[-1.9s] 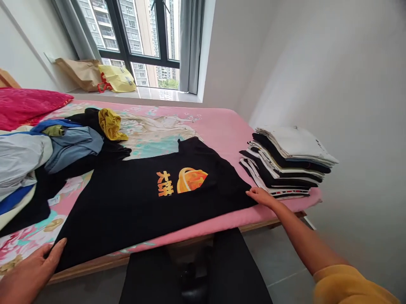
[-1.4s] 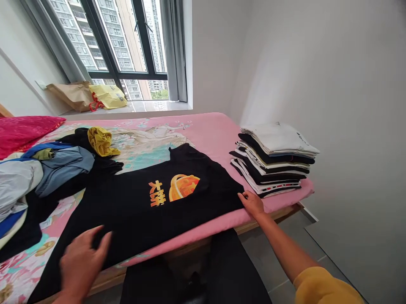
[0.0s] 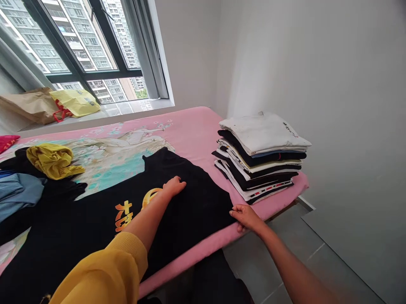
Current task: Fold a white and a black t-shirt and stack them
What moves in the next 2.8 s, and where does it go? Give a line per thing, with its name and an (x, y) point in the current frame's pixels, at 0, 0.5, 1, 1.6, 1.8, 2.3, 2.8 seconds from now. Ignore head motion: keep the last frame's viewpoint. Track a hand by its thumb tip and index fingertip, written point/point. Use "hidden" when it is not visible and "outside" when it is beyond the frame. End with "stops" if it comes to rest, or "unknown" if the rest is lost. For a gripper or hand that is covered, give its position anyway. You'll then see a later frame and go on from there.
black t-shirt with orange print: (124, 220) (127, 216) (127, 215) (132, 219) (128, 222) (124, 226) (124, 226)
left hand: (185, 183)/(181, 180) (190, 178)/(186, 180) (190, 175)/(188, 176) (198, 212)/(207, 210) (205, 221)/(208, 206) (210, 211)/(215, 202) (193, 218)/(194, 200)
right hand: (229, 212)/(232, 214) (231, 211)/(232, 211) (231, 209)/(233, 214) (222, 213)/(215, 208) (198, 226)/(199, 209) (213, 227)/(212, 213) (201, 220)/(201, 205)

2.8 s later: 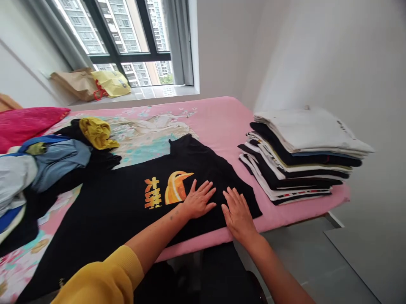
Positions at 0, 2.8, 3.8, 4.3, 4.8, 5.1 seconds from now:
black t-shirt with orange print: (154, 198) (141, 217) (130, 213) (134, 213) (146, 215) (156, 208)
left hand: (215, 202)/(217, 187) (40, 275)/(22, 297) (36, 258)/(39, 254) (51, 251)/(57, 250) (51, 265)/(52, 269) (48, 270)/(46, 268)
right hand: (224, 206)/(224, 193) (158, 214)/(162, 213) unknown

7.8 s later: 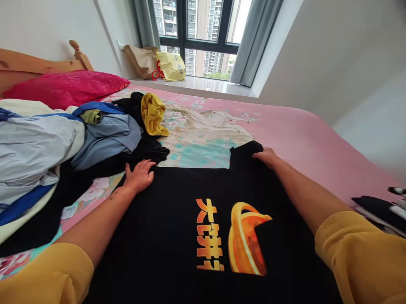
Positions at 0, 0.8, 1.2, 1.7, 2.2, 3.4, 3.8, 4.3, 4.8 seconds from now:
black t-shirt with orange print: (211, 232) (219, 285) (212, 283) (211, 298) (213, 280) outside outside (215, 271) (217, 269)
left hand: (149, 172)/(155, 164) (105, 221)/(121, 213) (79, 251)/(97, 241) (97, 274)/(122, 246) (108, 252)/(112, 231) outside/(345, 287) outside/(389, 301) outside/(350, 302) outside/(355, 277)
right hand: (252, 156)/(253, 153) (376, 247)/(357, 231) outside outside/(333, 292) (271, 264)/(262, 240) outside (352, 291)/(330, 268) (317, 221)/(303, 201) (318, 215)/(310, 199)

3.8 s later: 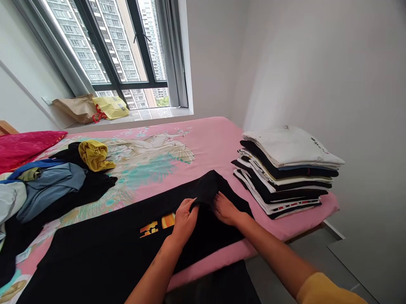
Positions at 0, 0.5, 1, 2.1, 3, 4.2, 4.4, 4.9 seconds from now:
black t-shirt with orange print: (152, 238) (151, 237) (153, 235) (155, 234) (154, 234) (152, 232) stops
left hand: (198, 202)/(203, 200) (200, 229)/(208, 212) (216, 208)/(211, 201) (203, 204)/(203, 203) (209, 190)/(212, 185) (206, 189)/(208, 184) (207, 189)/(208, 183) (209, 187)/(209, 181)
right hand: (212, 208)/(208, 204) (214, 186)/(208, 178) (215, 182)/(213, 175) (215, 181)/(213, 175) (217, 181)/(215, 175) (211, 192)/(214, 198) (215, 192)/(218, 199) (222, 187)/(219, 189)

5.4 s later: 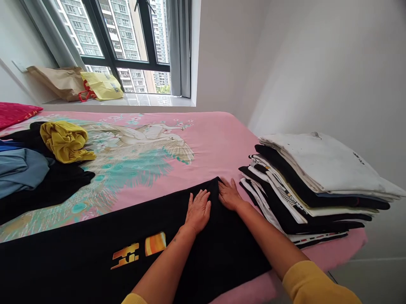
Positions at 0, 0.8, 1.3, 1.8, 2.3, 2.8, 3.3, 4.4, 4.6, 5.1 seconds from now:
black t-shirt with orange print: (128, 262) (127, 257) (128, 248) (126, 245) (125, 241) (124, 244) stops
left hand: (209, 202)/(211, 193) (213, 205)/(217, 195) (203, 188)/(202, 183) (202, 184)/(200, 185) (212, 181)/(211, 174) (220, 181)/(218, 174) (223, 184)/(218, 176) outside outside outside
right hand: (218, 193)/(213, 182) (218, 180)/(220, 180) (221, 177)/(222, 181) (221, 177)/(220, 177) (227, 172)/(225, 175) (234, 169)/(228, 171) (237, 169)/(230, 171) outside outside (253, 244)/(243, 241)

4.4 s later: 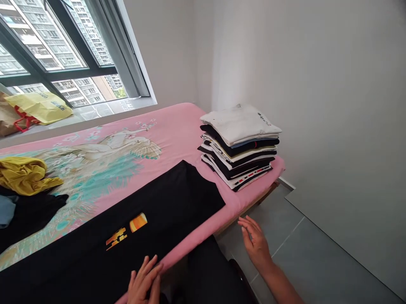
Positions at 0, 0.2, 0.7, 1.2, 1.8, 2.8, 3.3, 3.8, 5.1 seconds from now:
left hand: (161, 280)/(168, 265) (175, 289)/(182, 276) (183, 270)/(190, 255) (161, 234)/(166, 221) (171, 234)/(170, 215) (161, 205)/(162, 198) (163, 199)/(168, 196) (171, 198)/(173, 190) (153, 200)/(147, 192)
right hand: (243, 229)/(236, 223) (231, 225)/(224, 219) (202, 197)/(197, 198) (193, 208)/(198, 216) (192, 207)/(198, 216) (194, 184)/(196, 183) (184, 179)/(185, 176) unknown

